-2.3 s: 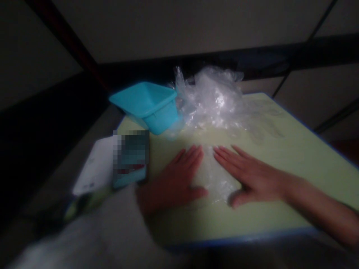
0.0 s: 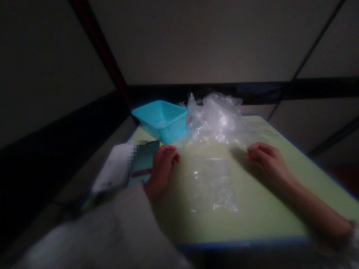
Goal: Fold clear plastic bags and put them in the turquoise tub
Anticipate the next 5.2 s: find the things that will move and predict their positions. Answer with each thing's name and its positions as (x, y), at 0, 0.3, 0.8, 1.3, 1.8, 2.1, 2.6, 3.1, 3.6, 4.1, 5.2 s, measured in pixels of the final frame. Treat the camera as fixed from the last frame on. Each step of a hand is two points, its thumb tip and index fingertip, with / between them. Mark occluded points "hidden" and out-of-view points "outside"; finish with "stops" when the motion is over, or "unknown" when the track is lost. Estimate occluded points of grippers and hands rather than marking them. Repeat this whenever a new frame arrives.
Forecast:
left hand: (176, 151)/(175, 151) (187, 156)/(186, 156) (194, 163)/(192, 160) (182, 156)/(180, 152) (190, 169)/(193, 165) (189, 170)/(192, 166) (190, 170)/(193, 166) (191, 169)/(193, 165) (208, 204)/(220, 192) (209, 209)/(221, 199) (202, 188)/(203, 195)
right hand: (250, 149)/(251, 152) (239, 155)/(241, 161) (232, 163)/(235, 170) (241, 159)/(245, 164) (240, 211)/(245, 214) (239, 210)/(243, 216) (245, 204)/(232, 204) (236, 193)/(234, 196) (236, 196)/(226, 194) (241, 200)/(233, 204) (238, 212)/(246, 217)

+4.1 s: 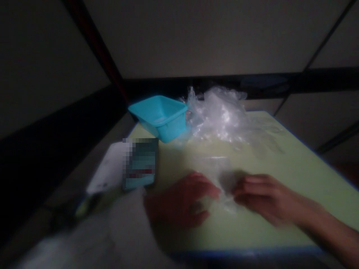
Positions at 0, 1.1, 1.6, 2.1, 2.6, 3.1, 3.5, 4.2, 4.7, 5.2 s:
small clear plastic bag: (216, 182) (213, 184) (212, 185) (210, 186) (209, 185) (210, 176) (210, 167) (207, 167) stops
left hand: (209, 213)/(223, 202) (202, 190)/(204, 197) (191, 169)/(193, 172) (192, 171)/(193, 174) (191, 171)/(194, 173) (188, 169)/(193, 171) (184, 164)/(188, 163) (185, 164)/(185, 160) (185, 164)/(186, 160) (196, 169)/(200, 156)
right hand: (244, 204)/(236, 207) (241, 217)/(249, 221) (245, 216)/(249, 223) (245, 216)/(243, 221) (243, 201)/(240, 202) (242, 186)/(230, 184) (231, 165)/(230, 157) (229, 163)/(225, 152) (215, 177)/(210, 156) (214, 177)/(211, 155)

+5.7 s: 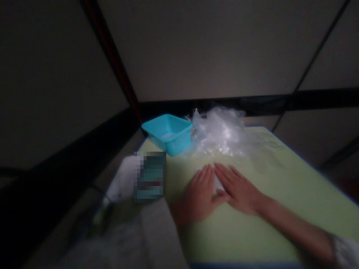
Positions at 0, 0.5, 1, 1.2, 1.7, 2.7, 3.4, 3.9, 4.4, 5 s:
small clear plastic bag: (216, 182) (210, 180) (215, 179) (211, 180) (210, 180) (209, 179) (209, 178) (209, 178) (209, 178) (207, 176)
left hand: (228, 198)/(216, 173) (209, 194)/(202, 172) (196, 189)/(199, 167) (190, 179)/(193, 162) (211, 213)/(223, 188) (217, 225)/(225, 195) (218, 227)/(226, 194) (220, 228)/(227, 193) (219, 230)/(227, 197) (220, 231)/(227, 198)
right hand: (217, 192)/(213, 171) (218, 191)/(214, 170) (234, 171)/(226, 163) (234, 174)/(225, 169) (241, 189)/(230, 193) (242, 192)/(236, 201) (241, 191)/(232, 198) (241, 193)/(233, 200) (241, 191)/(232, 197) (236, 202)/(220, 191)

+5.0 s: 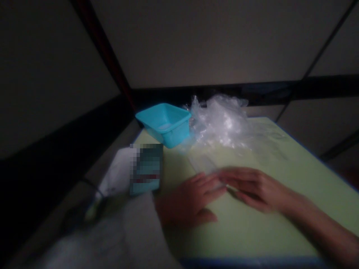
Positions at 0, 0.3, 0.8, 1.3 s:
small clear plastic bag: (206, 169) (207, 169) (210, 177) (209, 176)
right hand: (237, 195)/(220, 183) (234, 197)/(227, 199) (235, 196)/(227, 198) (241, 192)/(226, 194)

